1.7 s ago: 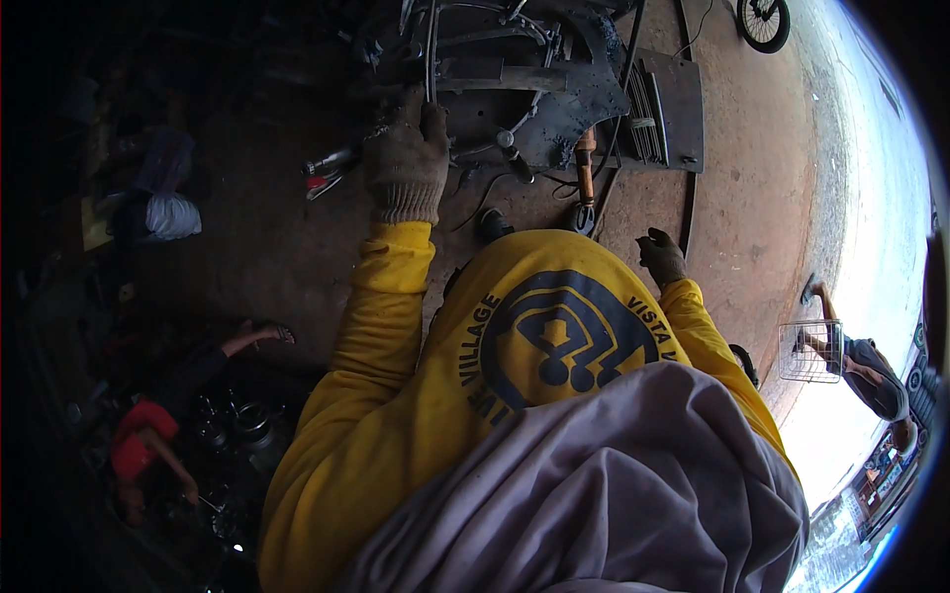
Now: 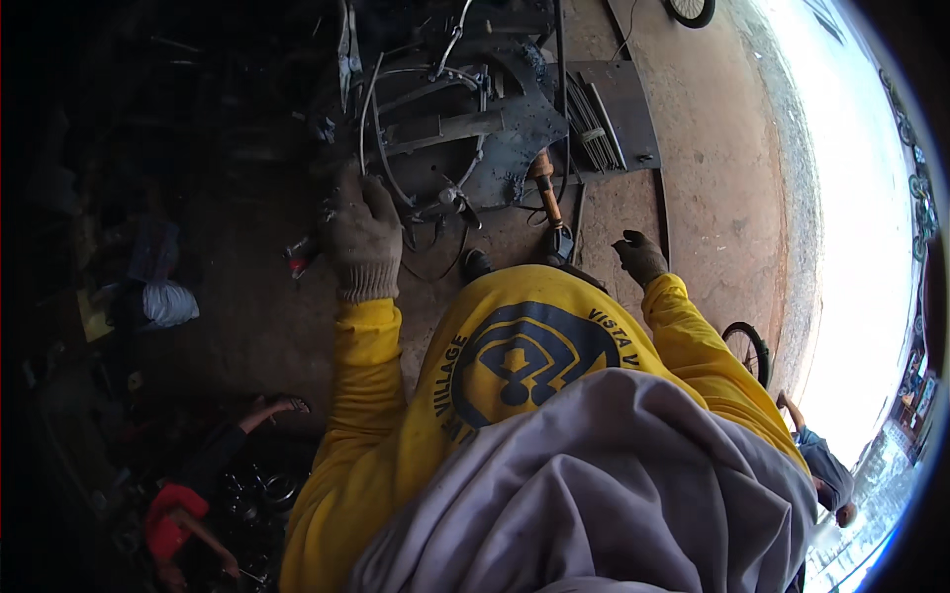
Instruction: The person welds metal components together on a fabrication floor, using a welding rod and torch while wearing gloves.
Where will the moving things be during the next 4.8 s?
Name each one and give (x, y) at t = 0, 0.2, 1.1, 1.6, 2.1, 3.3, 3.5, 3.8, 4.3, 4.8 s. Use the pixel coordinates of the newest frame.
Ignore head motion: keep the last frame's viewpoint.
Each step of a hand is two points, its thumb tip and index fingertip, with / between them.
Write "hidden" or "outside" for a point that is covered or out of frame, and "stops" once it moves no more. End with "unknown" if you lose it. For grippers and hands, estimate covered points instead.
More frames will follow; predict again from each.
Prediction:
thin curved metal rod: (364, 126) (430, 119) (751, 216) (758, 122) (687, 4) hidden hidden hidden outside hidden
left hand: (373, 188)/(364, 171) (352, 182)/(353, 146) (752, 215)/(752, 200) (763, 124)/(750, 103) outside/(677, 1) outside outside outside outside outside
right hand: (614, 242)/(623, 233) (623, 214)/(627, 204) (771, 243)/(756, 239) (785, 158)/(772, 156) (727, 4)/outside outside outside outside outside outside

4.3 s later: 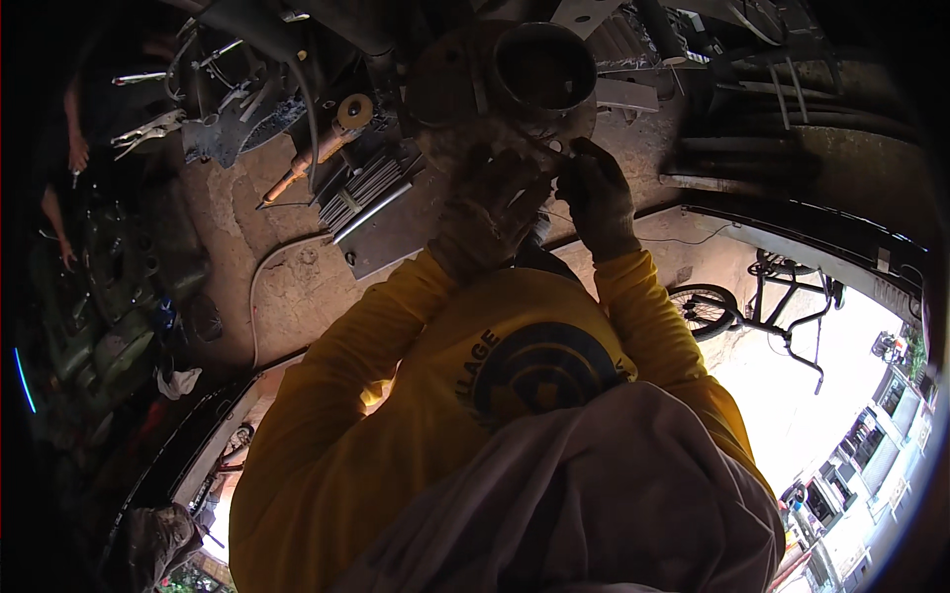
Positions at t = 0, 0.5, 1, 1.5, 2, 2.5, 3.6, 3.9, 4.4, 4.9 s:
thin curved metal rod: (527, 151) hidden hidden hidden hidden hidden (536, 147) (535, 179) (376, 235) (243, 350)
left hand: (533, 213)/(549, 174) (552, 157)/(564, 107) (557, 148)/(567, 99) (569, 156)/(576, 98) (567, 153)/(572, 100) (570, 159)/(570, 108) (564, 168)/(549, 106) (518, 217)/(498, 174) (368, 265)/(365, 254) (170, 359)/(185, 333)
right hand: (575, 168)/(572, 148) (574, 169)/(570, 151) (583, 173)/(574, 161) (587, 171)/(574, 161) (590, 165)/(592, 144) (572, 171)/(570, 160) (588, 176)/(580, 172) (624, 188)/(612, 186) (434, 188)/(430, 199) (283, 280)/(295, 279)

